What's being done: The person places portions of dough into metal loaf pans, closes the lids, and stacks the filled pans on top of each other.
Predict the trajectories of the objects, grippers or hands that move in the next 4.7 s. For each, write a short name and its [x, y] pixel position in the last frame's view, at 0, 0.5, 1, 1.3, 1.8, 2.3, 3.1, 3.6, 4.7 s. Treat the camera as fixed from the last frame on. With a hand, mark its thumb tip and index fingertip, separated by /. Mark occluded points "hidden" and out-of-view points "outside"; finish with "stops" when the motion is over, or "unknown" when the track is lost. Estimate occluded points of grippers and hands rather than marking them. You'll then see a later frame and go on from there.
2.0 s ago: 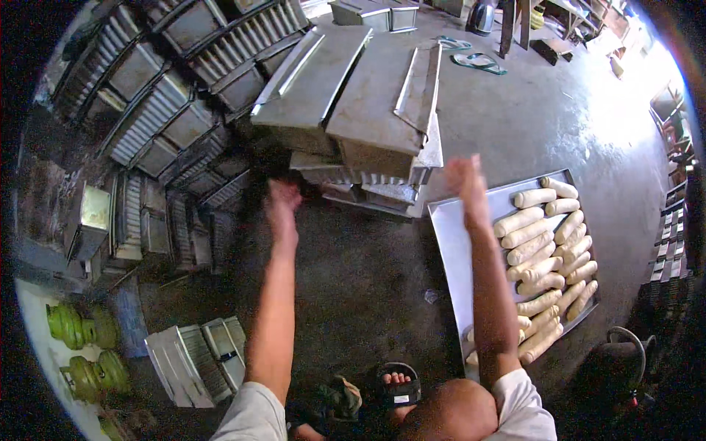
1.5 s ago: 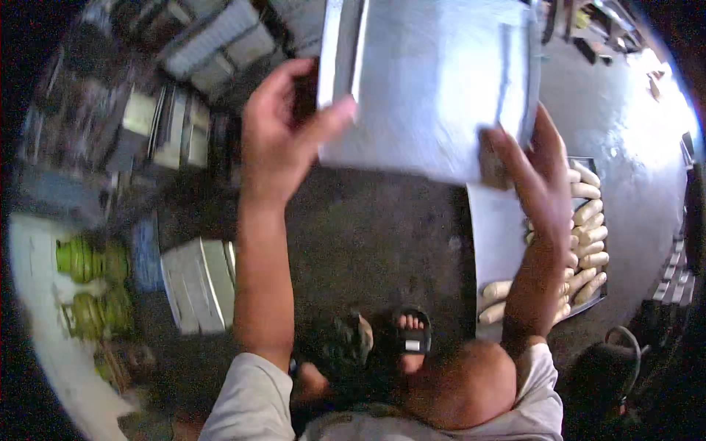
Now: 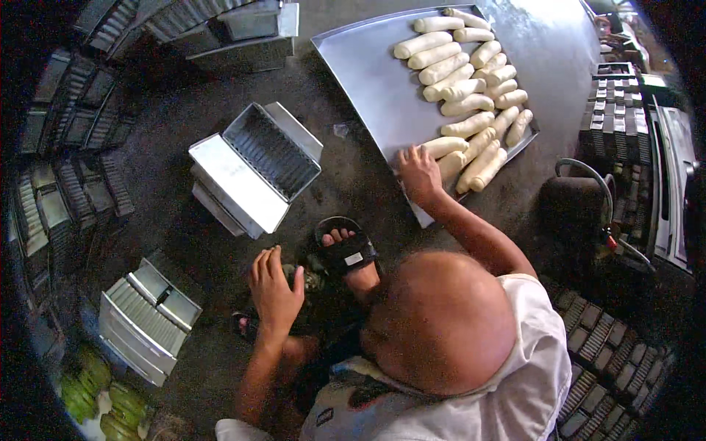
double metal loaf pan with lids: [256, 169] [256, 169] [256, 169] [252, 171] [257, 159] [254, 168] [246, 169] [254, 151] [254, 151]
pale dough log: [442, 147] [422, 133] [212, 172] [220, 169] hidden hidden hidden hidden hidden
pale dough log: [448, 166] [448, 166] [448, 166] [448, 166] [448, 166] [448, 166] [448, 166] [445, 163] [238, 174]
left hand: [296, 267]/[278, 251] [332, 189]/[334, 182] [247, 128]/[227, 108] [214, 156]/[177, 141] [283, 179]/[278, 163] [231, 216]/[221, 214] [228, 217]/[206, 207] [212, 218]/[191, 213] [211, 174]/[201, 159]
right hand: [408, 166]/[406, 146] [458, 144]/[449, 116] [335, 185]/[313, 161] [293, 178]/[288, 165] [308, 137]/[308, 125] [258, 211]/[243, 171] [255, 221]/[226, 188] [421, 198]/[415, 180] [308, 195]/[285, 165]

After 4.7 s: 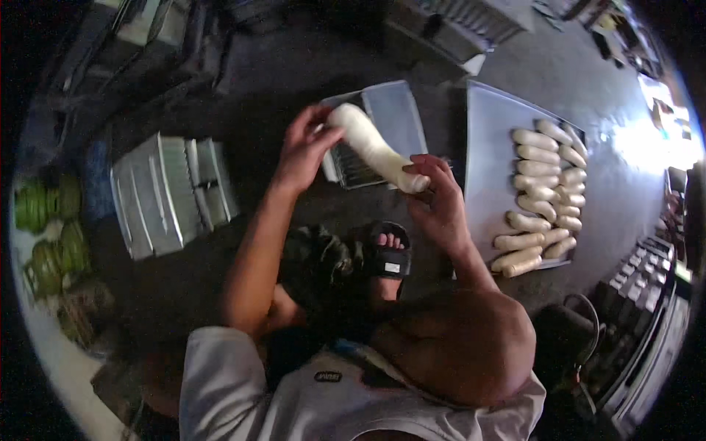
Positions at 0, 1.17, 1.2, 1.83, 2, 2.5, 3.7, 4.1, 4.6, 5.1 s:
double metal loaf pan with lids: [375, 132] [356, 147] [352, 148] [369, 146] [328, 136] [112, 242] [125, 221] stops
double metal loaf pan with lids: [480, 13] [480, 13] [480, 13] [480, 13] [480, 13] [480, 13] [346, 128] [369, 150] [378, 147] [378, 147]
pale dough log: [373, 148] [328, 158] [328, 158] hidden hidden hidden hidden hidden hidden hidden
left hand: [332, 128]/[328, 109] [318, 170]/[307, 164] [314, 171]/[304, 166] [344, 168]/[317, 155] [297, 188]/[274, 184] [124, 283]/[131, 280] [340, 186]/[305, 148] [327, 175]/[327, 168] [339, 247]/[334, 242] [347, 250]/[338, 232]
right hand: [405, 201]/[408, 167] [395, 145]/[405, 145] [384, 147]/[393, 150] [394, 155]/[403, 134] [371, 134]/[371, 98] [94, 205]/[95, 180] [407, 148]/[435, 109] [422, 156]/[423, 139] [352, 257]/[350, 248] [499, 124]/[503, 123]

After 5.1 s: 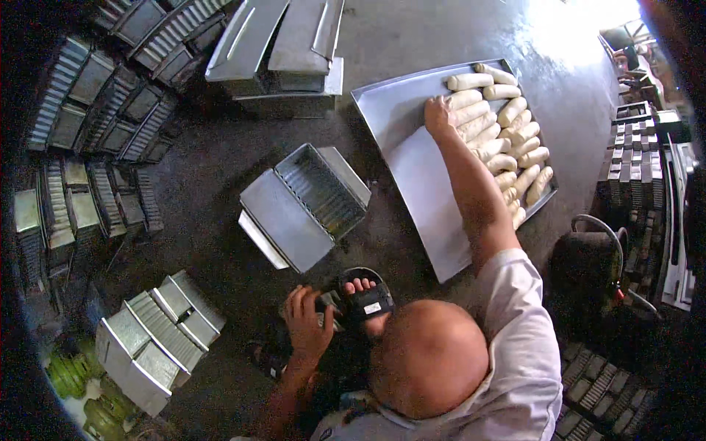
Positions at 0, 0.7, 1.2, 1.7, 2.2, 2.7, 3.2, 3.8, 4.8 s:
pale dough log: [461, 100] [385, 141] [312, 201] [305, 196] hidden hidden hidden hidden hidden
pale dough log: [471, 114] [471, 114] [471, 114] [471, 114] [471, 114] [471, 114] [489, 109] [368, 192] [287, 220]
left hand: [331, 305]/[316, 293] [334, 179]/[325, 156] [302, 168]/[281, 142] [265, 175]/[255, 160] [290, 212]/[284, 193] [272, 241]/[253, 234] [254, 256]/[243, 245] [301, 212]/[293, 186] [267, 224]/[249, 216]
right hand: [428, 106]/[432, 103] [467, 126]/[470, 99] [359, 227]/[351, 207] [342, 209]/[349, 203] [331, 220]/[335, 191] [416, 162]/[419, 131] [488, 99]/[488, 97] [458, 164]/[436, 146] [308, 229]/[317, 212]

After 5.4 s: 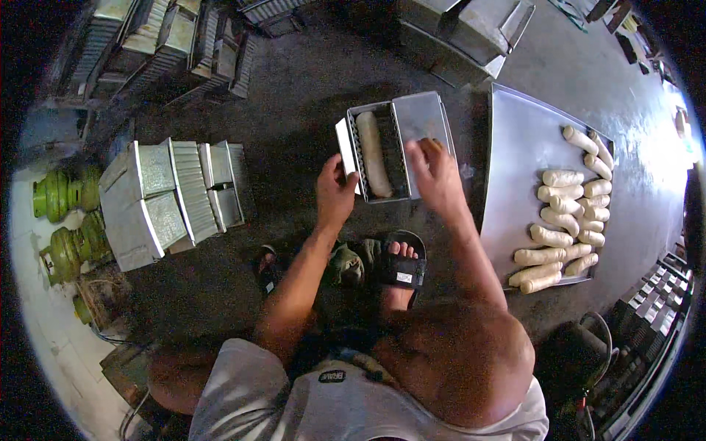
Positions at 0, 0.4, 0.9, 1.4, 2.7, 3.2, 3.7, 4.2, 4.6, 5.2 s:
double metal loaf pan with lids: [395, 149] [396, 143] [413, 144] [114, 213] [100, 207] stops
double metal loaf pan with lids: [466, 24] [466, 24] [466, 24] [466, 24] [465, 17] [385, 162] [405, 155] stops
pale dough log: [563, 178] [563, 178] [563, 178] [563, 178] [563, 178] [563, 178] [563, 178] [563, 178] [563, 178] [576, 184]
left hand: [354, 173]/[342, 154] [357, 168]/[346, 154] [393, 163]/[366, 145] [62, 245]/[55, 223] [416, 17]/[403, 1] [348, 188]/[336, 160] [333, 204]/[328, 193] [347, 209]/[337, 199] [349, 252]/[338, 241] [375, 267]/[382, 241]
right hand: [414, 144]/[424, 153] [408, 155]/[415, 148] [448, 162]/[457, 142] [124, 298]/[111, 227] [491, 60]/[515, 56] [422, 180]/[441, 161] [403, 209]/[431, 154] [382, 262]/[377, 252] [392, 238]/[393, 229] [565, 174]/[569, 177]

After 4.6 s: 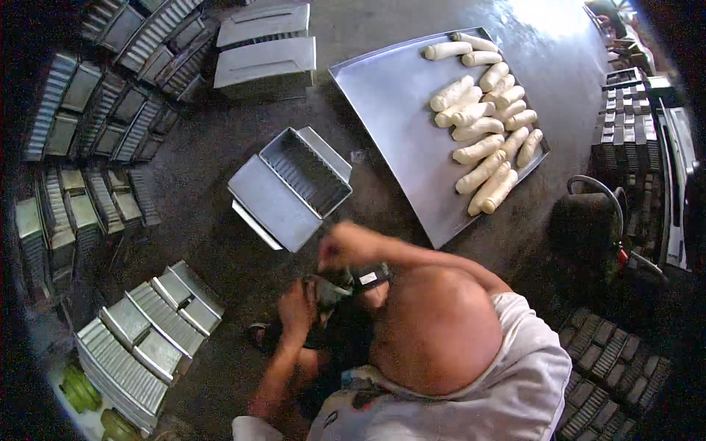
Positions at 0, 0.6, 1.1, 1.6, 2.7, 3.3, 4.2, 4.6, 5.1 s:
pale dough log: [452, 93] [466, 92] [395, 94] [299, 171] hidden hidden hidden hidden hidden
pale dough log: [472, 114] [472, 114] [472, 114] [472, 114] [472, 114] [486, 104] [267, 202] [275, 208] [271, 195]
left hand: [314, 289]/[301, 286] [332, 289]/[321, 266] [302, 154]/[319, 158] [284, 138]/[270, 121] [269, 209]/[256, 187] [244, 224]/[242, 217] [248, 175]/[232, 166] [257, 176]/[241, 173] [252, 181]/[245, 179]
right hand: [331, 257]/[329, 249] [452, 90]/[458, 90] [448, 85]/[426, 74] [341, 203]/[323, 191] [429, 121]/[435, 105] [496, 100]/[497, 99] [304, 238]/[290, 224] [313, 228]/[299, 215] [289, 229]/[286, 224]

